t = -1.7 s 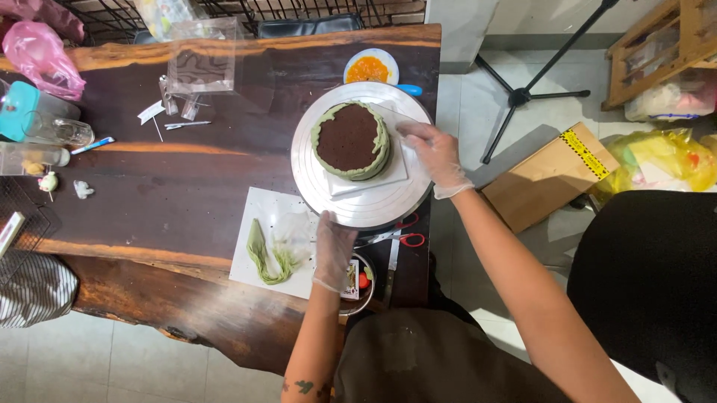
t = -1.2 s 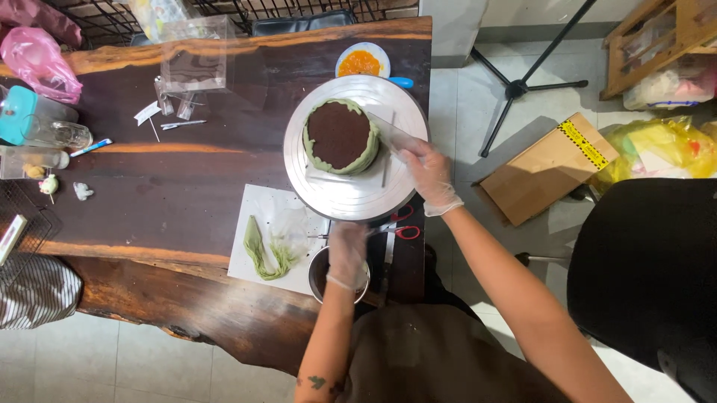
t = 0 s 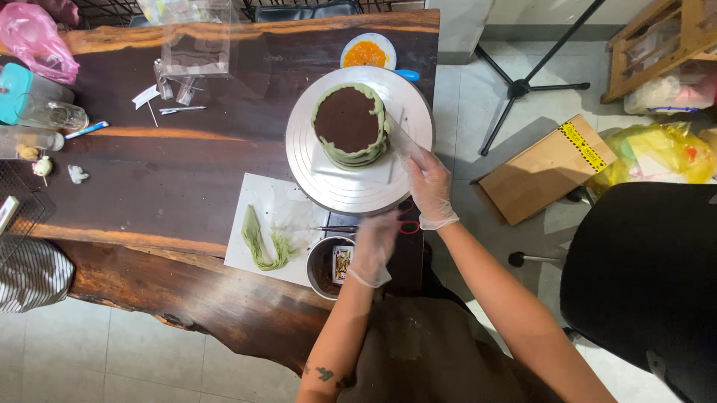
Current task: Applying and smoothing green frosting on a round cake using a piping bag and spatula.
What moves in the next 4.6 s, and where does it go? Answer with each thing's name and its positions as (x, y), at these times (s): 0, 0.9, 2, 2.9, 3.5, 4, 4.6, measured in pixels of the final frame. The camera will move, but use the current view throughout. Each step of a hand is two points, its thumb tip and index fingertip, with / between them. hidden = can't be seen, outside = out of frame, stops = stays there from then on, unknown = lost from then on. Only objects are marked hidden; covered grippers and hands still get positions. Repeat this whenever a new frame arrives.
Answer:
silver turntable with round cake: (360, 140) (363, 137) (372, 139) (363, 136) (350, 138) (345, 143) (345, 145)
clear plastic cake scraper: (401, 139) (393, 153) (394, 134) (408, 96) (366, 147) (382, 129) (371, 148)
left hand: (395, 220)/(378, 211) (386, 216)/(365, 206) (397, 220)/(385, 206) (382, 219)/(376, 209) (373, 215)/(361, 217) (345, 223)/(334, 208) (360, 225)/(351, 217)
right hand: (404, 160)/(409, 148) (399, 172)/(402, 164) (402, 105)/(410, 99) (432, 109)/(430, 100) (368, 181)/(363, 162) (392, 137)/(383, 123) (367, 176)/(366, 163)

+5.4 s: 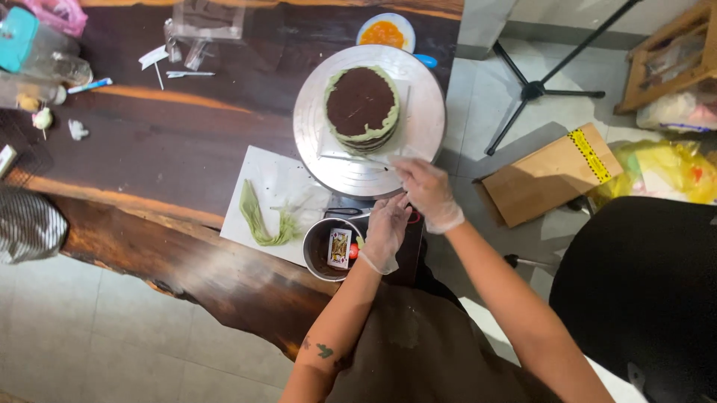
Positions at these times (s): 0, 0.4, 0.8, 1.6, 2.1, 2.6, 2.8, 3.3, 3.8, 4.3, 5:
clear plastic cake scraper: (375, 162) (410, 141) (428, 117) (330, 220) (245, 264) (265, 249) (261, 237) (263, 227) (274, 219) (306, 215) (312, 194)
black-handled offset spatula: (334, 210) (334, 210) (334, 210) (334, 210) (334, 210) (349, 213) (355, 213) (370, 215) (415, 252) (377, 187) (366, 208)
piping bag with green frosting: (269, 222) (269, 222) (269, 222) (269, 222) (269, 222) (281, 216) (302, 221) (290, 203) stops
left hand: (405, 213)/(391, 197) (392, 217)/(381, 196) (402, 218)/(394, 199) (328, 245)/(337, 239) (218, 291)/(229, 289) (221, 243)/(241, 244) (225, 227)/(242, 231) (232, 209)/(243, 215) (245, 195)/(256, 202) (285, 183)/(290, 196) (287, 158)/(292, 172)
right hand: (396, 169)/(390, 165) (431, 144)/(431, 139) (442, 132)/(440, 128) (350, 238)/(345, 233) (332, 224)/(315, 195) (365, 223)/(348, 198) (371, 234)/(368, 212) (407, 239)/(391, 206) (441, 257)/(443, 228) (409, 189)/(405, 176) (400, 209)/(389, 197)

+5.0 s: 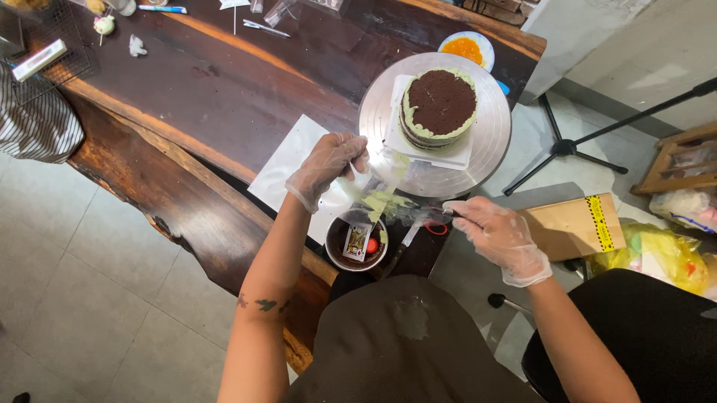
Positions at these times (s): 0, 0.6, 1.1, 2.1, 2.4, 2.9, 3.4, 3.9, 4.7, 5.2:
silver turntable with round cake: (435, 125) (435, 125) (435, 125) (436, 139) stops
clear plastic cake scraper: (375, 181) (350, 146) (375, 161) (374, 216) (373, 218) (365, 205) (362, 210) (355, 192) (359, 196) (351, 190)
black-handled offset spatula: (431, 209) (429, 208) (430, 201) (470, 150) (494, 109) (458, 119) (474, 108) (445, 127) (484, 108) (453, 102)
left hand: (365, 141)/(364, 155) (319, 119)/(336, 141) (351, 126)/(348, 149) (370, 195)/(379, 211) (364, 192)/(382, 205) (352, 186)/(373, 195) (349, 186)/(368, 192) (343, 181)/(360, 185) (342, 181)/(359, 181) (334, 175)/(351, 172)
right hand: (455, 222)/(446, 207) (446, 236)/(436, 223) (458, 228)/(451, 215) (526, 153)/(504, 136) (525, 147)/(512, 127) (500, 145)/(479, 127) (514, 140)/(496, 120) (493, 145)/(469, 133) (526, 126)/(503, 116) (498, 117)/(479, 110)

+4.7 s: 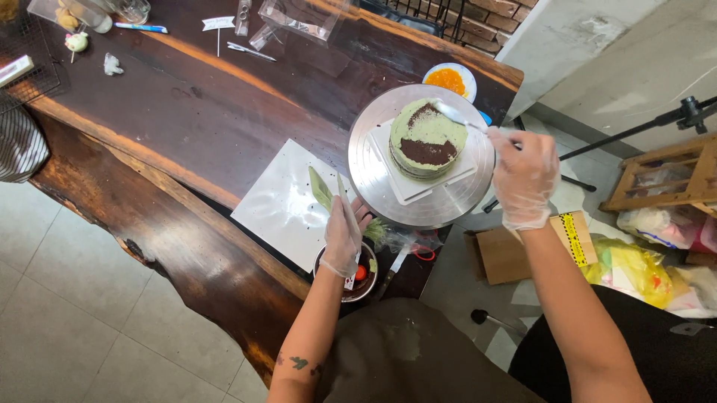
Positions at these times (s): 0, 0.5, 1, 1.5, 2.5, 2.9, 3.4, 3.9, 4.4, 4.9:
clear plastic cake scraper: (347, 209) (340, 203) (347, 208) (342, 200) (342, 198) (339, 193) (349, 195) (358, 204) (362, 204) (353, 181)
black-handled offset spatula: (473, 125) (442, 119) (476, 151) (469, 116) (474, 121) (459, 147) (422, 130) hidden hidden hidden
left hand: (331, 195)/(347, 195) (323, 189)/(339, 186) (334, 192)/(354, 194) (328, 189)/(345, 188) (326, 189)/(344, 186) (321, 180)/(338, 177) (333, 186)/(350, 180) (338, 189)/(358, 182) (342, 190)/(360, 182) (330, 175)/(351, 171)
right hand: (509, 142)/(488, 133) (483, 133)/(464, 126) (506, 160)/(480, 151) (509, 134)/(488, 122) (515, 136)/(490, 124) (495, 156)/(473, 148) (491, 115)/(460, 114) (381, 100)/(398, 105) (390, 109)/(403, 109) (400, 123)/(410, 122)

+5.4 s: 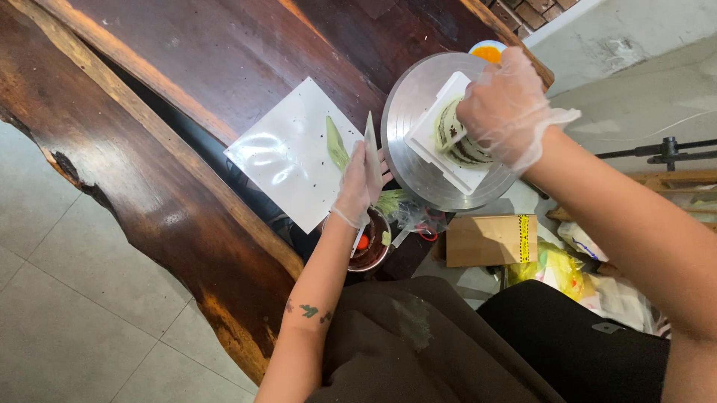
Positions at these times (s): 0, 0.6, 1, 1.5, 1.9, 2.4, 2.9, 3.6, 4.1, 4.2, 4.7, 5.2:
clear plastic cake scraper: (371, 154) (375, 160) (381, 167) (376, 160) (387, 175) (376, 151) (375, 155) (362, 132) (375, 148) (374, 140) (367, 151) (373, 157)
black-handled offset spatula: (454, 141) hidden hidden hidden hidden hidden hidden hidden hidden hidden (452, 164) (465, 104)
left hand: (358, 142)/(383, 138) (361, 146)/(384, 144) (366, 152)/(382, 150) (360, 146)/(377, 144) (371, 158)/(378, 150) (356, 140)/(374, 136) (363, 144)/(391, 139) (348, 127)/(373, 125) (362, 138)/(386, 135) (357, 131)/(374, 129) (354, 138)/(373, 138) (364, 145)/(388, 141)
right hand: (487, 110)/(499, 109) (467, 97)/(471, 99) (470, 89)/(481, 89) (489, 123)/(491, 115) (478, 83)/(494, 79) (483, 97)/(493, 99) (469, 101)/(483, 103) (469, 111)/(478, 109) (473, 107)/(481, 105) (483, 126)/(486, 115) (506, 144)/(500, 143) (480, 56)/(498, 60)

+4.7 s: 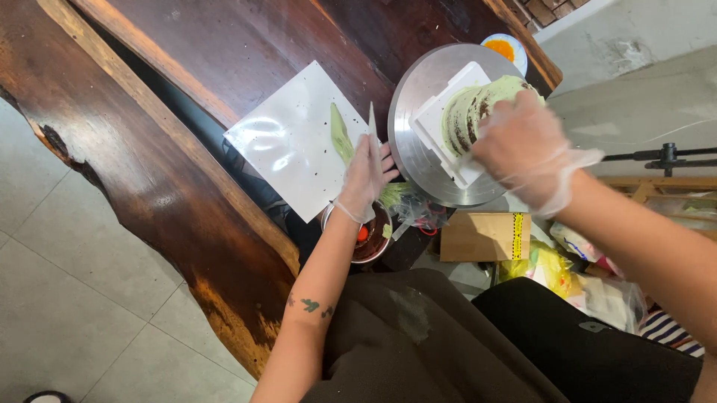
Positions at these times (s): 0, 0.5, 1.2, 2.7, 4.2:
clear plastic cake scraper: (374, 146) (380, 152) (369, 138) (270, 169) (569, 175)
black-handled offset spatula: (465, 163) (483, 103) hidden (383, 223) (396, 260)
left hand: (362, 132)/(380, 133) (372, 139)/(396, 136) (359, 129)/(379, 128) (233, 149)/(257, 137) (414, 178)/(413, 179)
right hand: (522, 146)/(515, 144) (502, 54)/(519, 59) (530, 69)/(545, 80) (402, 238)/(397, 227) (560, 195)/(559, 190)

